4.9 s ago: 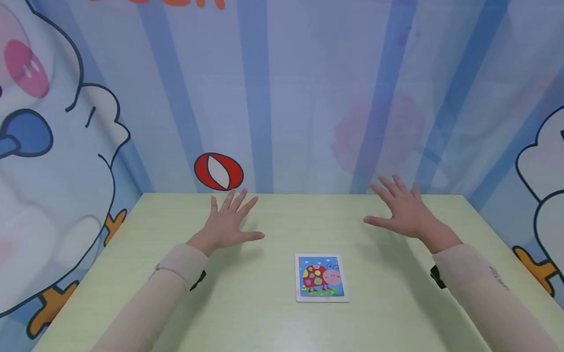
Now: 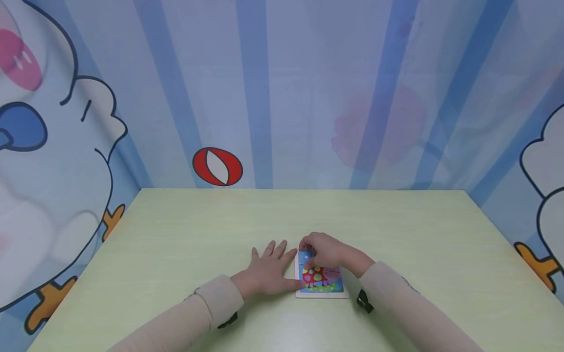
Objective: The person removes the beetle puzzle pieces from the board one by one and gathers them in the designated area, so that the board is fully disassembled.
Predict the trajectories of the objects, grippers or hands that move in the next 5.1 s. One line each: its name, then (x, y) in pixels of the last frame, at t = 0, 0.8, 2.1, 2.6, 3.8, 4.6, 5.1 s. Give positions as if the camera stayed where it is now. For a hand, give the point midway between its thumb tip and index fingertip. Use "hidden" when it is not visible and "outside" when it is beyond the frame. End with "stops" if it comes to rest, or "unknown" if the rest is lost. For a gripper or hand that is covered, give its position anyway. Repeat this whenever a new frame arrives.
blue corner puzzle piece with yellow tab: (305, 257) (305, 257) (374, 230) (375, 233) stops
right hand: (299, 254) (301, 246) (365, 221) (367, 225) (349, 211) (316, 243) (310, 253)

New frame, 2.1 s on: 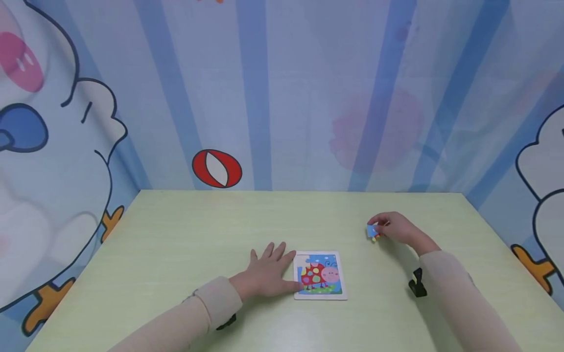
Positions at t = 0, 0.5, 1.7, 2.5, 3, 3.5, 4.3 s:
right hand: (363, 223) (366, 227) (347, 213) (314, 244) (309, 255) stops

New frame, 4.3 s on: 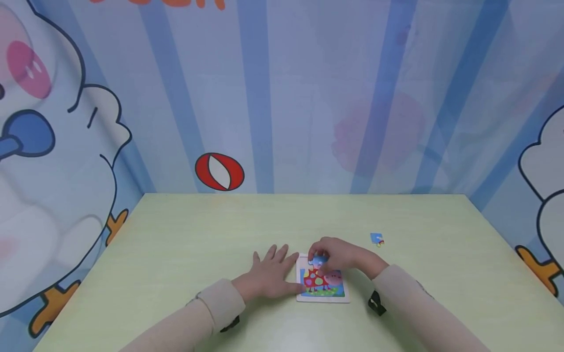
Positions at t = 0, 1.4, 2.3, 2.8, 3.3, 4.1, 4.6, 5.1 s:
blue edge puzzle piece with red patch: (318, 262) (319, 260) (335, 246) (375, 228) (398, 227) (397, 234) stops
right hand: (311, 260) (315, 255) (331, 240) (366, 223) (387, 221) (386, 228) stops

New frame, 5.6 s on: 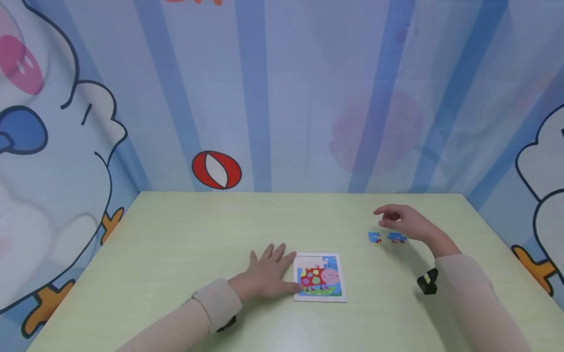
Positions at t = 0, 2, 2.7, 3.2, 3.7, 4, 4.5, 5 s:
right hand: (369, 216) (322, 260) (322, 263) (323, 263) (324, 256) stops

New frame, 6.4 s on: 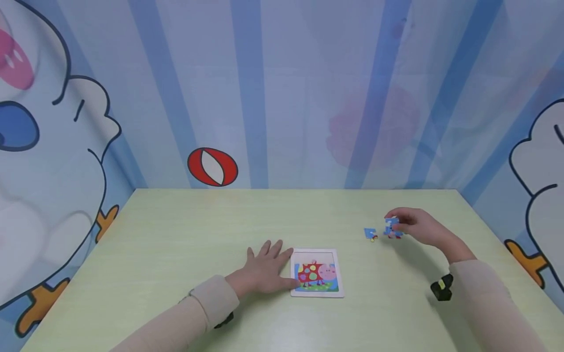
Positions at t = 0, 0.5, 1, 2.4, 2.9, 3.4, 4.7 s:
blue corner puzzle piece with antennae: (392, 224) (411, 224) (414, 230) stops
right hand: (379, 218) (396, 217) (403, 222) (403, 222) (386, 207) (358, 209) (300, 256)

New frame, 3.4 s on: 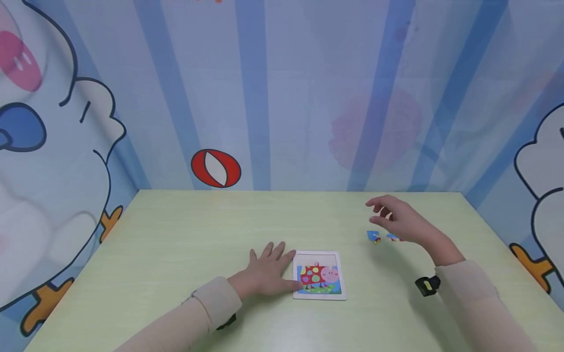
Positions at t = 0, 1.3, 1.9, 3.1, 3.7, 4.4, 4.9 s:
red spotted puzzle piece with blue edge: (304, 272) (304, 272) (304, 272) (305, 272) (306, 272) (322, 261) (358, 259)
right hand: (361, 211) (303, 257) (301, 264) (304, 266) (305, 262) (321, 252) (353, 250)

